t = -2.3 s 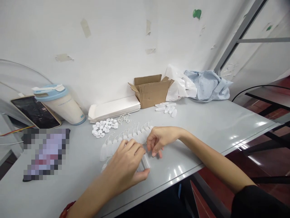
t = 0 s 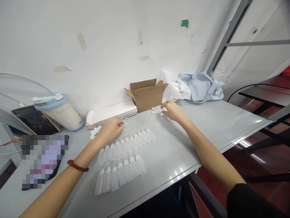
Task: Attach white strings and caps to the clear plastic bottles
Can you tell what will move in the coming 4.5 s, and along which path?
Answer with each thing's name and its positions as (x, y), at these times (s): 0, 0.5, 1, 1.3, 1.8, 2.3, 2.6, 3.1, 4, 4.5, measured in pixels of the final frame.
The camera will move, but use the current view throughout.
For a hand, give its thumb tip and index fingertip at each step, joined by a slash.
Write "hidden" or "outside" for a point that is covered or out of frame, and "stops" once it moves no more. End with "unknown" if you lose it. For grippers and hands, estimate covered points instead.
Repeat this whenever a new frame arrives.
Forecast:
clear plastic bottle: hidden (169, 116) (170, 115) (169, 116) (165, 111) (132, 137) (133, 137) (131, 135) (132, 146) (145, 156)
white string: (124, 124) (125, 121) (119, 131) (120, 133) (121, 133) (126, 136) (128, 137) (127, 131) hidden hidden
left hand: (122, 126)/(124, 126) (123, 122)/(124, 124) (117, 134)/(118, 134) (118, 136)/(121, 136) (119, 136)/(121, 136) (123, 139)/(125, 138) (125, 141)/(128, 137) (127, 143)/(133, 135) (134, 149)/(136, 135) (146, 161)/(146, 146)
right hand: (164, 112)/(161, 109) (167, 113)/(163, 110) (173, 116)/(169, 115) (171, 118)/(168, 118) (164, 110)/(166, 110) (133, 142)/(136, 139) (134, 141)/(135, 137) (133, 140)/(128, 132) (131, 144)/(127, 144) (144, 154)/(143, 155)

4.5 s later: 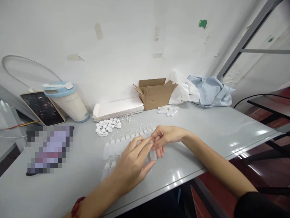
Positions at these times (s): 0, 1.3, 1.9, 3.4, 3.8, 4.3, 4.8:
clear plastic bottle: (153, 154) (151, 159) stops
clear plastic bottle: hidden hidden (170, 112) (147, 137) (147, 137) (146, 137) (146, 133)
white string: hidden hidden (124, 118) (135, 129) (136, 129) (137, 125) (138, 121)
left hand: (153, 159)/(155, 144) (151, 160)/(151, 154) (123, 120)/(125, 119) (138, 135)/(142, 135) (139, 136)/(145, 133) (141, 141)/(148, 130) (141, 138)/(146, 130)
right hand: (153, 152)/(151, 153) (155, 155)/(157, 156) (175, 114)/(167, 111) (149, 137)/(146, 131) (148, 138)/(143, 129) (145, 136)/(141, 129) (147, 131)/(141, 129)

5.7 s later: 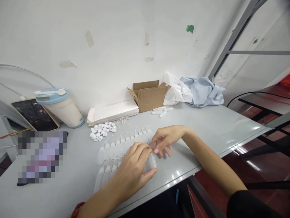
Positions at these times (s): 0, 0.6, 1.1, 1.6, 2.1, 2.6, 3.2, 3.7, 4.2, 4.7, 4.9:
clear plastic bottle: (163, 113) (163, 113) (163, 113) (164, 114) (164, 115) (160, 116) (136, 131) (135, 133) (136, 134) (136, 136) (135, 137)
white string: hidden hidden hidden (124, 122) (128, 118) (130, 117) (122, 131) (126, 131) (129, 131) (129, 128) (128, 129)
left hand: (154, 168)/(155, 153) (154, 167)/(151, 156) (154, 163)/(149, 150) (121, 127)/(123, 126) (125, 117)/(127, 118) (126, 117)/(129, 121) (128, 132)/(126, 130) (128, 132)/(129, 132) (131, 133)/(130, 134) (134, 136)/(133, 135) (136, 137)/(134, 136)
right hand: (155, 155)/(157, 156) (155, 158)/(157, 158) (154, 152)/(157, 153) (168, 114)/(161, 113) (168, 117)/(161, 114) (162, 118)/(159, 116) (140, 134)/(136, 130) (138, 137)/(133, 129) (137, 140)/(133, 130) (135, 142)/(133, 134) (136, 142)/(134, 136)

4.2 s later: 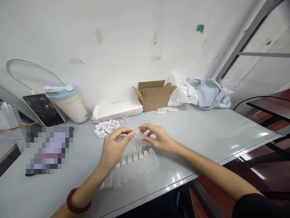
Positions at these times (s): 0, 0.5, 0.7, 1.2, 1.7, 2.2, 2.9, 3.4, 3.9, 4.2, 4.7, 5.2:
clear plastic bottle: (140, 133) (140, 135) (140, 136) (140, 136) (156, 144) (162, 157) (160, 156) stops
clear plastic bottle: hidden hidden hidden hidden hidden hidden (163, 113) (162, 112) (161, 113) (162, 114) (140, 127) (141, 128)
white string: (134, 130) (133, 126) (132, 128) (138, 124) hidden hidden hidden (155, 144) stops
white string: hidden hidden hidden hidden hidden hidden hidden (129, 117) (126, 122) (129, 125) (131, 129) (132, 130)
left hand: (135, 132)/(134, 133) (139, 135)/(138, 134) (140, 136)/(138, 135) (137, 137)/(139, 128) (156, 148)/(157, 138) (164, 163)/(162, 156) (159, 157)/(158, 152) (128, 119)/(130, 121) (125, 123)/(125, 123) (129, 127)/(127, 125) (131, 130)/(130, 127) (134, 132)/(133, 131)
right hand: (141, 139)/(137, 129) (139, 141)/(137, 133) (140, 141)/(138, 135) (140, 139)/(140, 131) (151, 143)/(155, 138) (167, 156)/(168, 155) (163, 152)/(167, 152) (164, 114)/(159, 111) (163, 117)/(159, 115) (159, 116)/(158, 114) (146, 130)/(144, 128) (145, 131)/(143, 129)

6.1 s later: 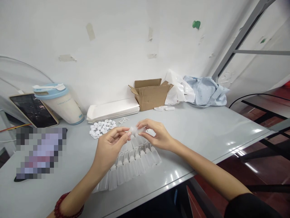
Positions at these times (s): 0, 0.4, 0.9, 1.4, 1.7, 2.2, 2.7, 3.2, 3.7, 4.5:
clear plastic bottle: (137, 130) (137, 133) (137, 133) (143, 130) (155, 143) (163, 155) (162, 154) stops
clear plastic bottle: hidden hidden hidden hidden hidden hidden (171, 108) (169, 109) (166, 111) (139, 127)
white string: (128, 131) (128, 133) (128, 132) (142, 115) hidden hidden hidden (156, 141) stops
white string: hidden hidden hidden hidden hidden hidden hidden (122, 121) (121, 120) (128, 119)
left hand: (131, 132)/(130, 131) (134, 133)/(130, 134) (137, 135)/(133, 134) (143, 136)/(145, 125) (155, 148)/(156, 136) (164, 161)/(164, 153) (163, 159)/(161, 150) (120, 123)/(120, 124) (120, 122)/(121, 122) (125, 125)/(127, 127)
right hand: (140, 133)/(138, 130) (140, 136)/(134, 133) (137, 137)/(133, 131) (143, 125)/(137, 125) (153, 137)/(150, 138) (166, 150)/(167, 152) (162, 140)/(165, 142) (173, 113)/(169, 107) (168, 114)/(166, 111) (140, 131)/(138, 126)

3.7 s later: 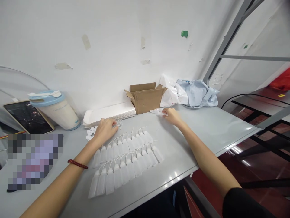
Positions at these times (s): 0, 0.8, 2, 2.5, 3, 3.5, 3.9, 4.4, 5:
clear plastic bottle: (161, 113) (134, 130) (133, 136) (133, 137) (136, 130) (147, 124) (152, 134) stops
white string: (118, 124) (124, 123) (126, 126) (125, 128) hidden hidden hidden (148, 127) (147, 128)
left hand: (116, 126)/(117, 126) (121, 129)/(123, 131) (130, 132)/(128, 133) (132, 133)/(132, 134) (139, 134)/(137, 124) (149, 126)/(149, 121) (154, 136)/(152, 133) (140, 128)/(140, 128) (122, 128)/(120, 133)
right hand: (163, 116)/(161, 114) (135, 134)/(134, 129) (135, 140)/(130, 132) (135, 142)/(129, 131) (138, 131)/(136, 123) (148, 122)/(147, 120) (155, 130)/(154, 133) (154, 131)/(154, 134) (158, 116)/(151, 112)

